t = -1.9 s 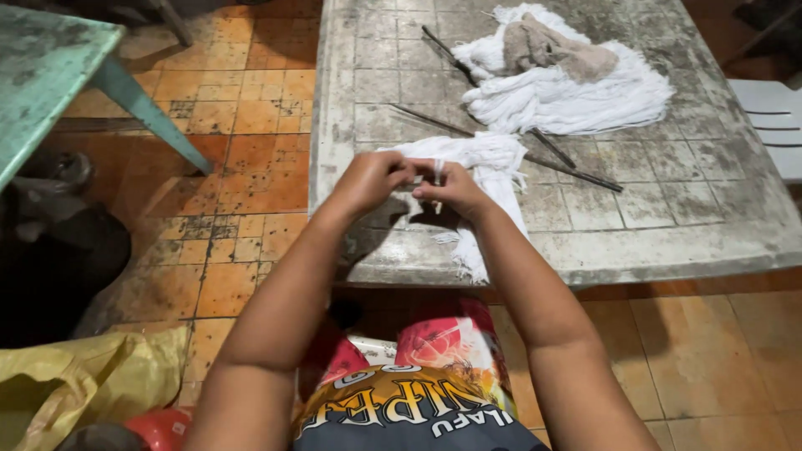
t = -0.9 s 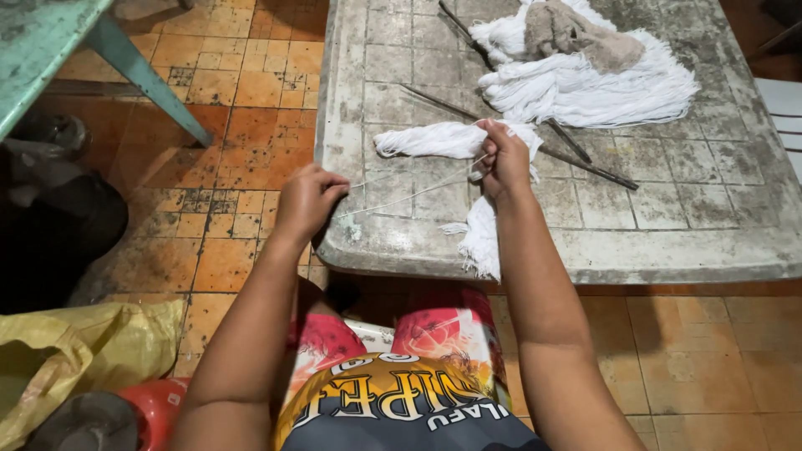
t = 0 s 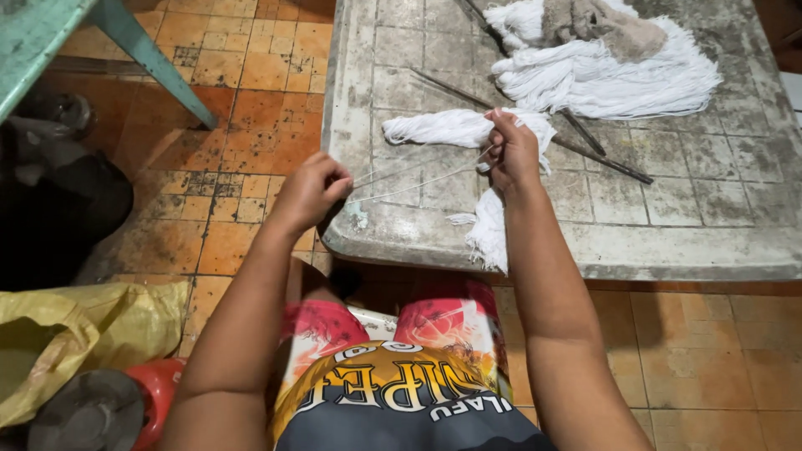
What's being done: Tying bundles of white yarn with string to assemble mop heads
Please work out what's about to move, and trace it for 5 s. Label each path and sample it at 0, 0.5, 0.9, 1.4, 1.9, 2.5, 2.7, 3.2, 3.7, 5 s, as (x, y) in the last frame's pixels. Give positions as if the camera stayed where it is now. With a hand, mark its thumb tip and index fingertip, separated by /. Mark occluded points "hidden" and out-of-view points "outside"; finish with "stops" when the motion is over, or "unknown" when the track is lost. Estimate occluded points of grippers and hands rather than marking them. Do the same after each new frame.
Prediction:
white string strands: (432, 169) (428, 168) (396, 141) (459, 146) (444, 137) (461, 127) (463, 129) (466, 131) (453, 151) (439, 131)
left hand: (353, 189)/(349, 185) (347, 208)/(338, 207) (296, 167)/(283, 164) (453, 144)/(456, 122) (448, 135)/(445, 130) (447, 123)/(443, 118) (451, 131)/(446, 130) (450, 129)/(446, 125) (454, 128)/(451, 124) (399, 138)/(393, 133)
right hand: (493, 110)/(488, 115) (482, 117)/(480, 125) (476, 119)/(478, 119) (439, 144)/(441, 141) (448, 131)/(448, 133) (454, 122)/(455, 123) (456, 123)/(454, 122) (458, 125)/(458, 124) (446, 168)/(438, 157) (449, 136)/(445, 97)

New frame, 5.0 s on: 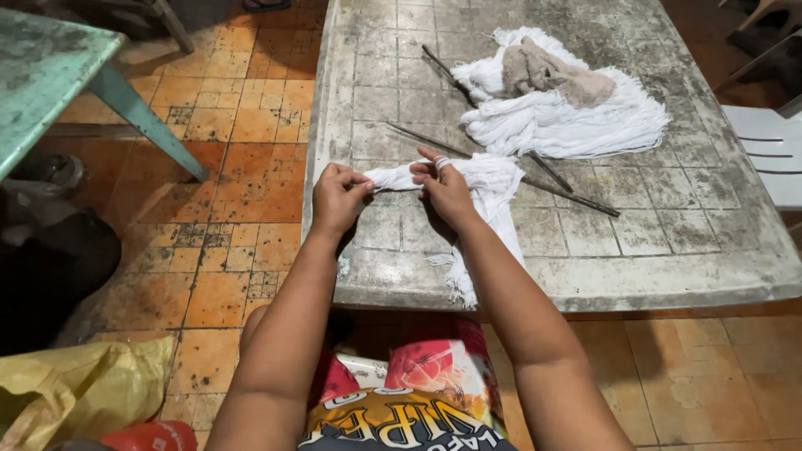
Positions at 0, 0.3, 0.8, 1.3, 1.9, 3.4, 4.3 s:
white string strands: (414, 179) (410, 172) (385, 206) (404, 200) (400, 194) (449, 195) (413, 242)
left hand: (376, 187)/(370, 183) (295, 165)/(290, 169) (288, 195)/(291, 194) (329, 187)/(323, 189) (308, 211)/(303, 209) (336, 228)/(331, 228) (396, 236)/(402, 223)
right hand: (424, 183)/(418, 148) (422, 181)/(421, 149) (404, 193)/(397, 184) (440, 166)/(435, 165) (462, 151)/(462, 153) (480, 143)/(476, 146) (393, 238)/(392, 236)

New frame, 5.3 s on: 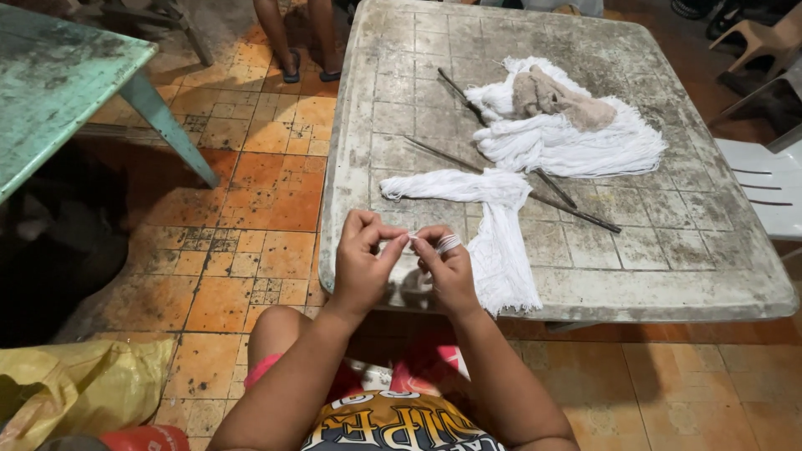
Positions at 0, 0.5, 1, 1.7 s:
white string strands: (425, 241) (429, 241) (432, 241) (480, 240)
left hand: (406, 236)/(404, 232) (413, 240)/(412, 237) (414, 241)/(413, 234) (418, 255)/(416, 257)
right hand: (417, 240)/(417, 238) (422, 241)/(428, 236) (452, 232)/(446, 241) (584, 186)/(551, 163)

